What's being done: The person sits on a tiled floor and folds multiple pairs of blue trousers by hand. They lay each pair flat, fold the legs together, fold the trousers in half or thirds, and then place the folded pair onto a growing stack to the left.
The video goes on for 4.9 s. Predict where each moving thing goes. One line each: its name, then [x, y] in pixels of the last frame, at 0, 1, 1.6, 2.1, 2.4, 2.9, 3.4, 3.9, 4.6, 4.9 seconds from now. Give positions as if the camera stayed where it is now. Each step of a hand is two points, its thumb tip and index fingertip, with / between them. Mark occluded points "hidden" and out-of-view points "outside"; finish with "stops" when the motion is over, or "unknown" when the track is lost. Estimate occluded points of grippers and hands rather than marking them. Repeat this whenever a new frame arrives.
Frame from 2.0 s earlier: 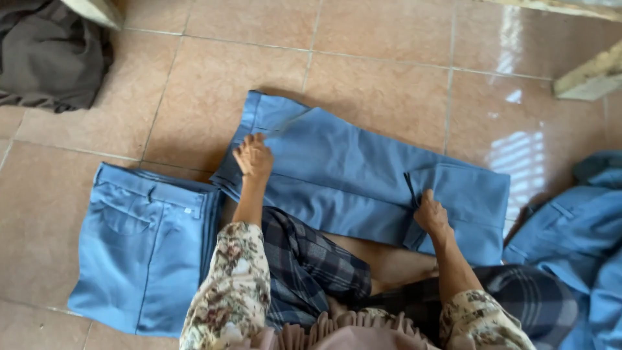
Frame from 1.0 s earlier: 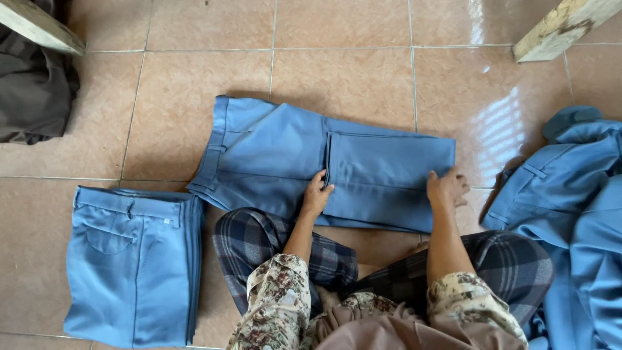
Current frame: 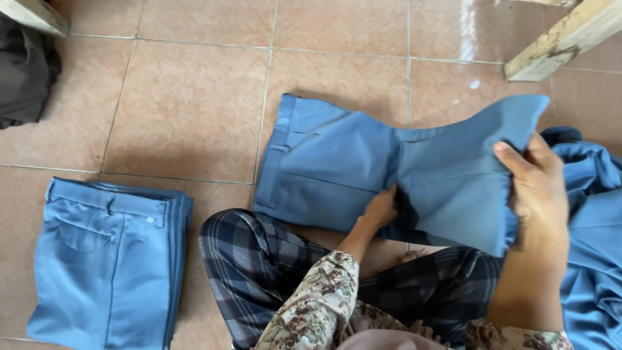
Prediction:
blue trousers: [398, 175] [342, 170] [335, 174] [336, 173] [340, 170] [348, 169] [353, 174] [353, 178] [331, 157] [331, 162]
left hand: [395, 209]/[396, 181] [283, 184]/[271, 171] [379, 153]/[388, 150] [398, 149]/[398, 153] [400, 145]/[398, 151] [400, 104]/[398, 105] [315, 152]/[291, 132] [320, 183]/[288, 180] [360, 98]/[348, 91] [279, 163]/[272, 154]
right hand: [497, 145]/[503, 131] [395, 210]/[403, 211] [382, 225]/[384, 227] [384, 227]/[384, 228] [392, 224]/[390, 228] [408, 237]/[404, 231] [379, 226]/[380, 202] [374, 245]/[381, 204] [372, 205]/[380, 192] [370, 207]/[382, 196]

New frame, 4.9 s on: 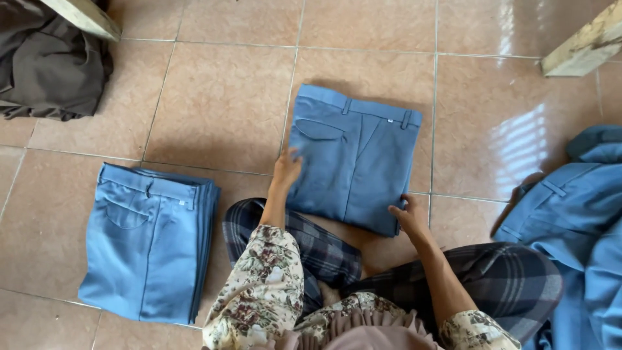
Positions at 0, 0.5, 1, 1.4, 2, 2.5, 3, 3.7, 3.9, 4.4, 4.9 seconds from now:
left hand: [301, 158]/[295, 150] [306, 190]/[292, 188] [303, 192]/[288, 188] [285, 183]/[281, 188] [291, 202]/[286, 201] [280, 193]/[280, 197] [280, 187]/[280, 188] [289, 172]/[281, 164] [386, 214]/[384, 187] [387, 254]/[398, 231] [368, 220]/[358, 226]
right hand: [389, 205]/[402, 194] [404, 209]/[412, 210] [399, 220]/[406, 217] [400, 220]/[405, 216] [403, 238]/[412, 227] [397, 230]/[405, 226] [401, 192]/[405, 197] [397, 172]/[401, 175] [403, 166]/[405, 168] [414, 160]/[418, 164] [387, 176]/[399, 179]

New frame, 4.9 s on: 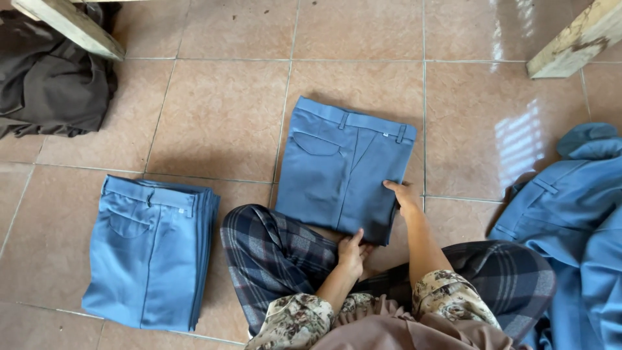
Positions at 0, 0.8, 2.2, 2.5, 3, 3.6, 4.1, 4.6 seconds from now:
blue trousers: [344, 170] [360, 188] [145, 251] [133, 246] [133, 246] [133, 246] hidden hidden
blue trousers: [604, 277] [604, 277] [604, 277] [604, 277] [604, 277] [604, 277] [604, 277] outside
left hand: [364, 226]/[355, 233] [354, 230]/[352, 230] [167, 322]/[156, 326] [131, 307]/[97, 314] [214, 193]/[182, 183] [400, 169]/[384, 143] outside [613, 295]/[608, 279]
right hand: [380, 182]/[393, 184] [421, 166]/[421, 165] [184, 208]/[197, 186] [177, 209]/[165, 183] [230, 179]/[229, 150] [420, 168]/[442, 145] outside outside

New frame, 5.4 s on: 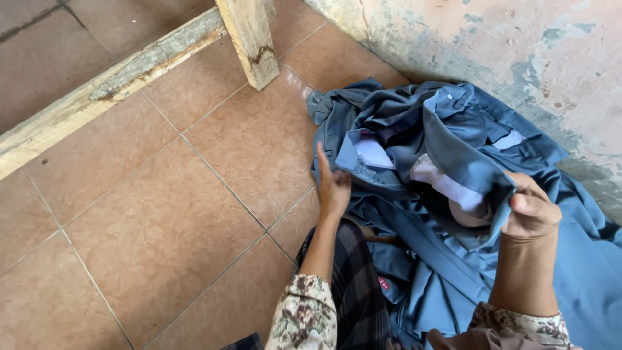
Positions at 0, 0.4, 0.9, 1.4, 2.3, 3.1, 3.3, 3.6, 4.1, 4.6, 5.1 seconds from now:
blue trousers: [447, 180] [415, 153] [361, 187] [331, 209] [239, 234] [195, 270] [194, 268] [199, 276] [179, 281] [100, 347] [107, 348]
left hand: [346, 171]/[318, 143] [301, 145]/[309, 135] [237, 148]/[222, 161] [231, 165]/[220, 163] outside [195, 298]/[213, 306] [192, 304]/[205, 305] [186, 330]/[194, 314] [107, 329]/[129, 330] outside [172, 288]/[163, 285]
right hand: [517, 200]/[502, 205] [458, 119]/[460, 117] [260, 114]/[247, 78] [228, 190]/[215, 157] [232, 294]/[207, 279] [206, 268]/[188, 267] [196, 272]/[178, 272] [205, 311]/[194, 308] [258, 299]/[224, 277] [225, 307]/[208, 303] [277, 230]/[290, 205]

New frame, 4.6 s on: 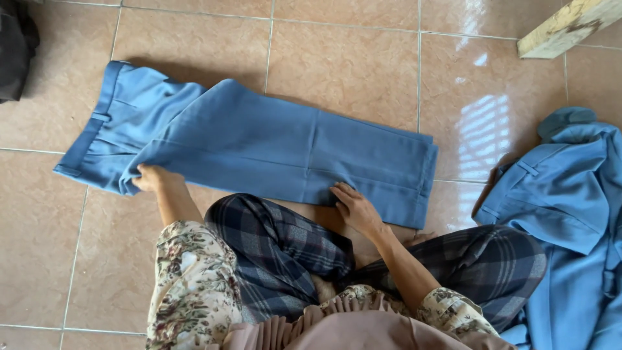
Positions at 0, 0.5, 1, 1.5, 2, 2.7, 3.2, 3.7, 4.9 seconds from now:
left hand: [145, 158]/[140, 166] [303, 148]/[297, 139] [313, 170]/[312, 158] [311, 174]/[310, 165] [301, 173]/[296, 160] [286, 169]/[272, 154] [292, 174]/[278, 156] [303, 177]/[281, 159] [320, 140]/[312, 121]
right hand: [337, 203]/[330, 187] [408, 184]/[438, 177] [419, 182]/[428, 175] [413, 179]/[418, 178] [412, 179]/[425, 172] [415, 171]/[419, 174] [413, 172]/[428, 173] [422, 165]/[441, 160] [407, 146]/[415, 131]

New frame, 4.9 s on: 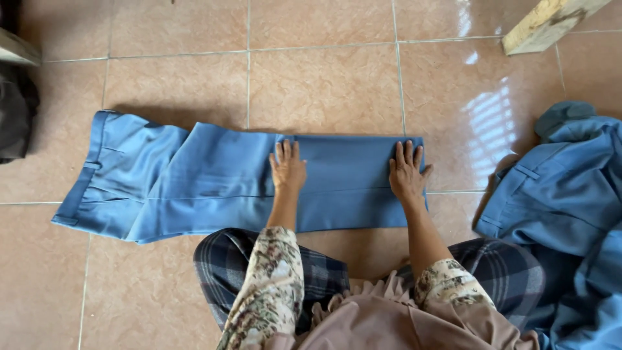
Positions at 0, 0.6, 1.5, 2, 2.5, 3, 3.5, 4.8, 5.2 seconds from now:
blue trousers: [248, 183] [250, 181] [324, 179] [325, 187] [304, 187] [309, 192] [309, 191] [294, 183] [297, 181]
left hand: [305, 161]/[296, 143] [310, 199]/[298, 182] [387, 211]/[379, 195] [428, 244]/[433, 228] [324, 243]/[325, 233] [327, 245]/[324, 241] [333, 240]/[332, 233] [302, 190]/[293, 182] [301, 190]/[291, 176]
right hand: [392, 160]/[399, 143] [405, 181]/[428, 165] [522, 167]/[522, 162] [456, 170]/[451, 150] [404, 169]/[411, 140] [429, 163]/[438, 135] [427, 164]/[435, 135] [414, 164]/[420, 163] [427, 173]/[430, 172]

